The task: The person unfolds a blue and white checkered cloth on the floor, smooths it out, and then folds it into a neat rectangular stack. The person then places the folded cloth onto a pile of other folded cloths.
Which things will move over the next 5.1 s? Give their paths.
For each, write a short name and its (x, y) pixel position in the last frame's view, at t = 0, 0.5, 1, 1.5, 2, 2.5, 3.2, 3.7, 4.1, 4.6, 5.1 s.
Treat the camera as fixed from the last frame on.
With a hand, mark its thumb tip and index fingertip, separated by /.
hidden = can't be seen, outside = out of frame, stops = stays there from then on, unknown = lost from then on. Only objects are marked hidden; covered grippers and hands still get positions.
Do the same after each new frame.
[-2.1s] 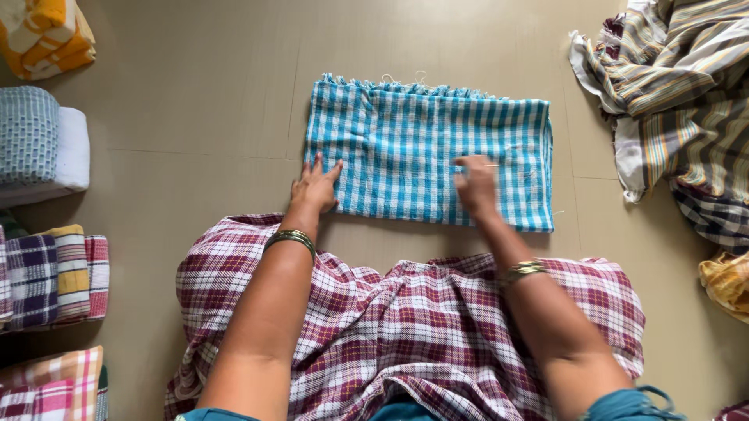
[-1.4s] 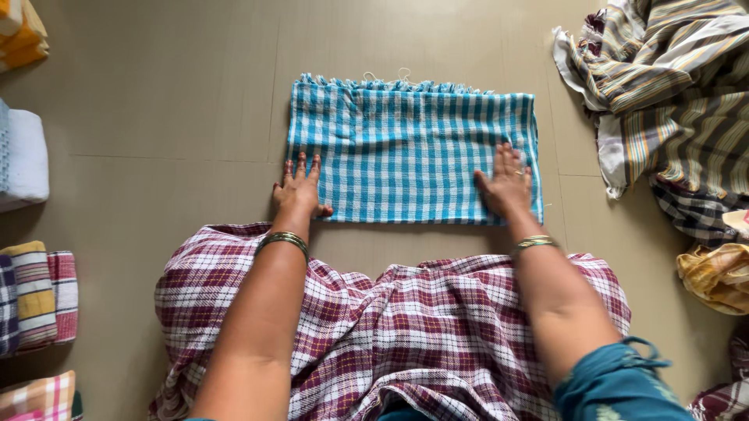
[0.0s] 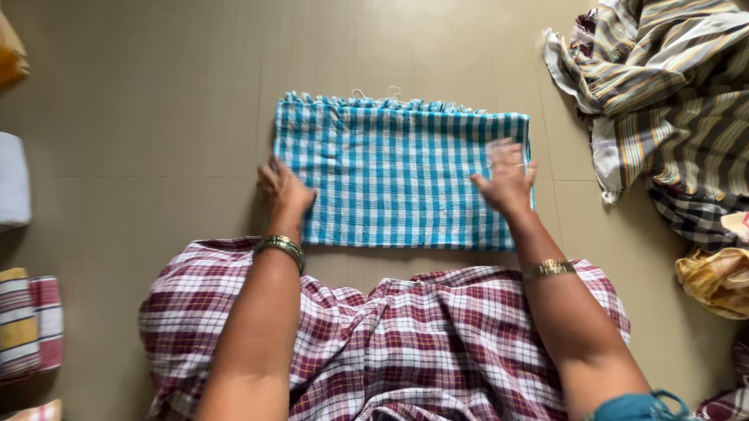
blue and white checkered cloth: (403, 175) (413, 172) (458, 158) (464, 168) (459, 167) (478, 167) (473, 175) (458, 161) (484, 190) (522, 240) (479, 242)
left hand: (315, 192)/(274, 155) (312, 180)/(304, 171) (487, 146)/(486, 143) (542, 195)/(531, 175) (502, 229)/(503, 200) (428, 235)/(429, 193) (402, 225)/(395, 190) (373, 206)/(359, 178) (371, 183)/(385, 162) (383, 229)/(395, 226) (414, 169)/(418, 124)
right hand: (474, 177)/(498, 150) (552, 222)/(551, 212) (522, 231)/(534, 214) (517, 228)/(528, 215) (530, 215)/(525, 221) (537, 204)/(533, 197) (508, 242)/(525, 245) (499, 214)/(501, 208) (617, 196)/(598, 164) (680, 231)/(705, 218) (641, 193)/(642, 181)

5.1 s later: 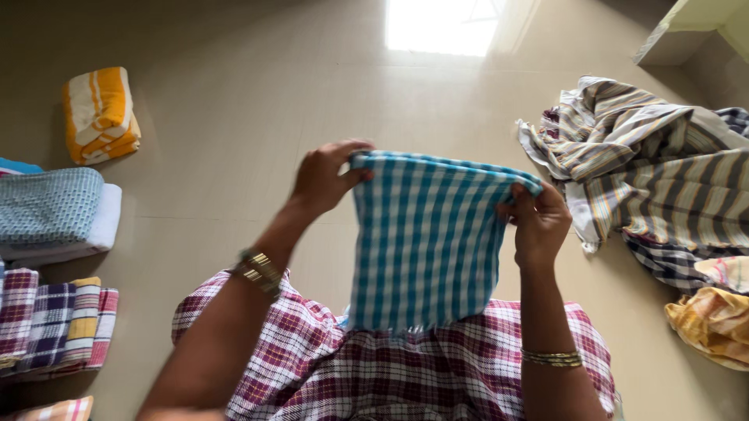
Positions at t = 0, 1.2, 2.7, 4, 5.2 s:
blue and white checkered cloth: (431, 239) (416, 249) (417, 241) (421, 239) (417, 275)
left hand: (369, 170)/(370, 143) (390, 258)/(373, 214) (410, 285)/(391, 235) (381, 279)/(386, 271) (358, 254)/(360, 255)
right hand: (521, 187)/(523, 181) (410, 246)/(415, 240) (378, 233)/(380, 217) (458, 283)/(450, 271) (466, 259)/(467, 255)

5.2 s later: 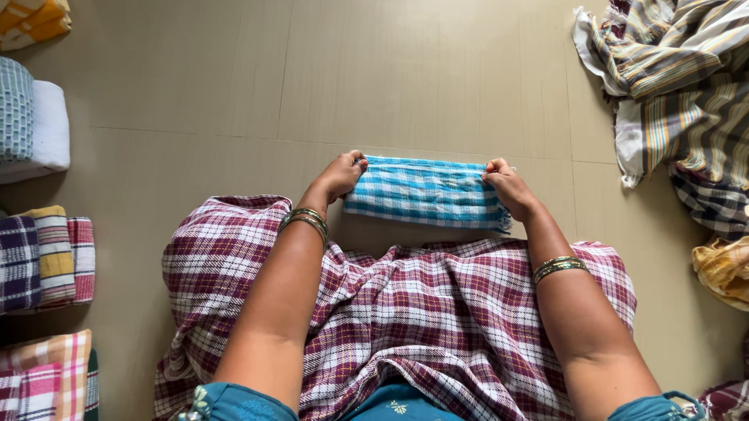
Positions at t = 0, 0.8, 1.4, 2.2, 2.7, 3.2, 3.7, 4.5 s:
left hand: (362, 167)/(363, 167) (369, 152)/(350, 156) (368, 172)/(356, 172) (366, 172)/(349, 172) (386, 206)/(395, 161) (404, 223)/(385, 156) (405, 218)/(386, 157) (413, 193)/(391, 146)
right hand: (485, 178)/(486, 173) (476, 178)/(476, 172) (486, 182)/(489, 177) (484, 185)/(492, 175) (375, 235)/(382, 173) (429, 243)/(445, 169) (455, 246)/(471, 170) (465, 163)/(479, 155)

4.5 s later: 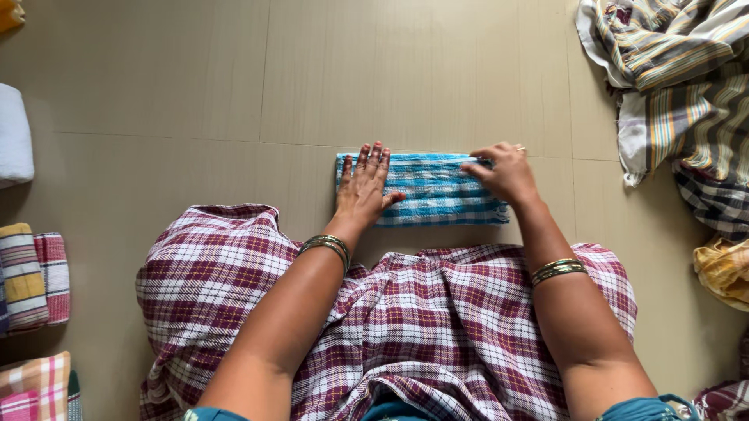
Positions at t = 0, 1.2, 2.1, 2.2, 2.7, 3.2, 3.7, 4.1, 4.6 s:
left hand: (406, 198)/(383, 147) (407, 213)/(394, 157) (400, 208)/(372, 148) (389, 198)/(347, 147) (374, 202)/(346, 194) (403, 191)/(399, 163) (392, 178)/(384, 159) (459, 198)/(432, 152) (425, 215)/(415, 155)
right hand: (462, 167)/(477, 157) (468, 178)/(481, 173) (460, 247)/(477, 163) (459, 244)/(480, 162) (425, 249)/(439, 156) (393, 249)/(406, 162) (450, 223)/(466, 158) (451, 200)/(467, 175) (445, 198)/(459, 179)

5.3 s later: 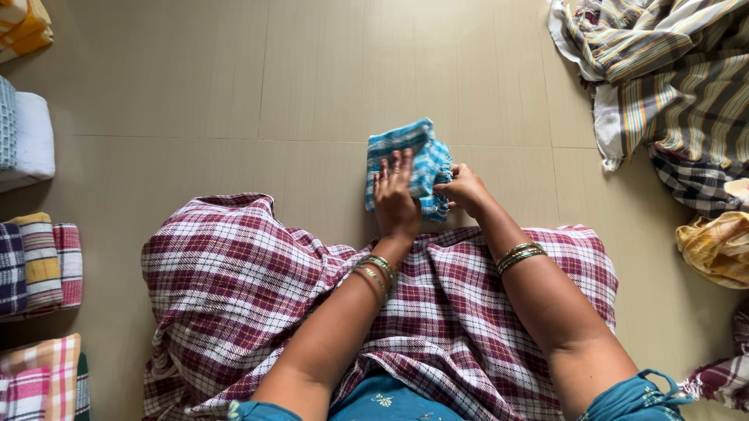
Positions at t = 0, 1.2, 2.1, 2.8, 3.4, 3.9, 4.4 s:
blue and white checkered cloth: (410, 172) (420, 185) (423, 185) (421, 186) (418, 189) (302, 118) outside
left hand: (403, 181)/(405, 151) (429, 236)/(432, 199) (410, 161)/(394, 167) (418, 180)/(404, 142) (416, 191)/(383, 183) (293, 129)/(291, 123) outside
right hand: (434, 189)/(450, 174) (409, 207)/(435, 151) (408, 225)/(434, 151) (406, 232)/(425, 157) (439, 159)/(459, 151) (397, 143)/(393, 136) (105, 363)/(96, 335)

